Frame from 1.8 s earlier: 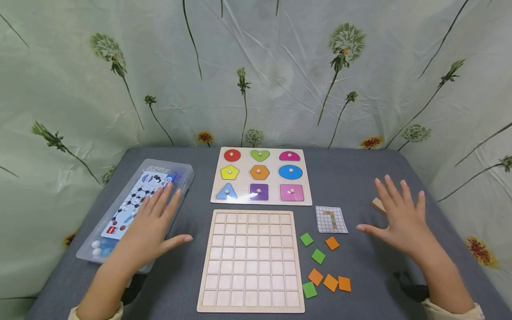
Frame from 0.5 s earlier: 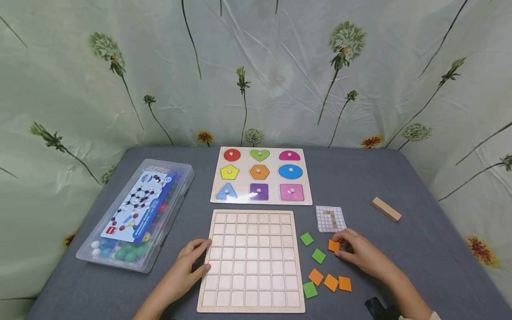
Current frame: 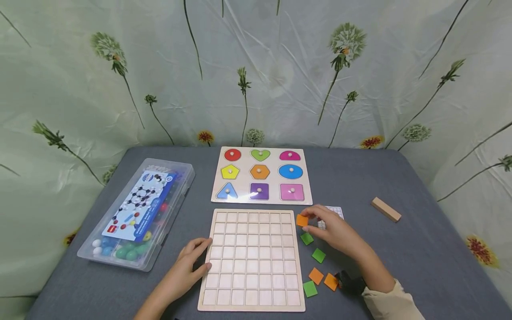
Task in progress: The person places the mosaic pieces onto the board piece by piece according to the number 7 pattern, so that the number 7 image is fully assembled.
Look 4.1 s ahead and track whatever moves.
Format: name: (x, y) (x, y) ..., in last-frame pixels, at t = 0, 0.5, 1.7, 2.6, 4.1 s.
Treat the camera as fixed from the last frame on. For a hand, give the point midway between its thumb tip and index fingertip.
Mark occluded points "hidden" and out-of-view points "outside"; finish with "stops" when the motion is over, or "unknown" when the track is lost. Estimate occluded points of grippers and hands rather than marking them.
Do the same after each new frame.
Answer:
orange square mosaic tile: (302, 220) (253, 218) (242, 228) stops
green square mosaic tile: (306, 238) (306, 238) (306, 238) (306, 238) (263, 216)
right hand: (300, 224) (252, 222) (239, 228) (294, 234) (261, 220)

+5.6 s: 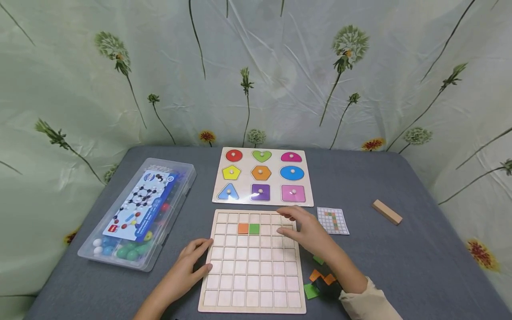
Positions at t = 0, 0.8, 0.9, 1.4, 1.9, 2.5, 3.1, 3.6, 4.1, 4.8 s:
orange square mosaic tile: (315, 276) (315, 276) (317, 277) (315, 274) (301, 251) (268, 225) (265, 229) stops
right hand: (275, 223) (311, 271) (312, 276) (311, 280) (298, 253) (265, 229) (265, 230) (282, 227) (313, 250) (312, 256)

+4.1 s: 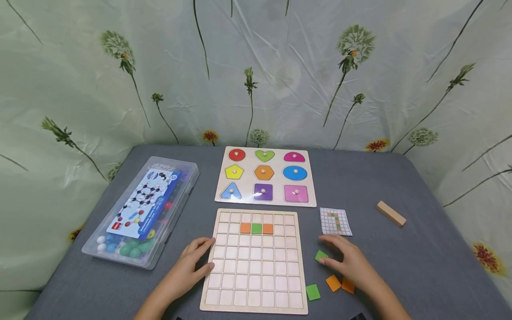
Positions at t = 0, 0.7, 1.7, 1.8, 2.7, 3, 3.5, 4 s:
green square mosaic tile: (322, 257) (318, 252) (270, 241) stops
right hand: (315, 251) (314, 256) (267, 243) (267, 243) (284, 244) (312, 259) (324, 284) (325, 280)

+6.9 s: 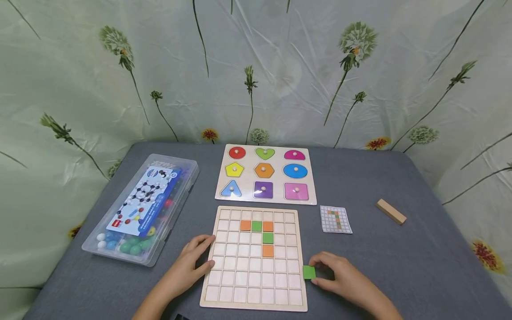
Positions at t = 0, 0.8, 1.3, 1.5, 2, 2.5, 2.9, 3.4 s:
green square mosaic tile: (310, 272) (269, 264) stops
orange square mosaic tile: (348, 282) (348, 282) (348, 282) (348, 282) (348, 282) (348, 282) (335, 269) hidden
right hand: (307, 277) (267, 268) (267, 267) (280, 261) (330, 271) (344, 287) (330, 273) unknown

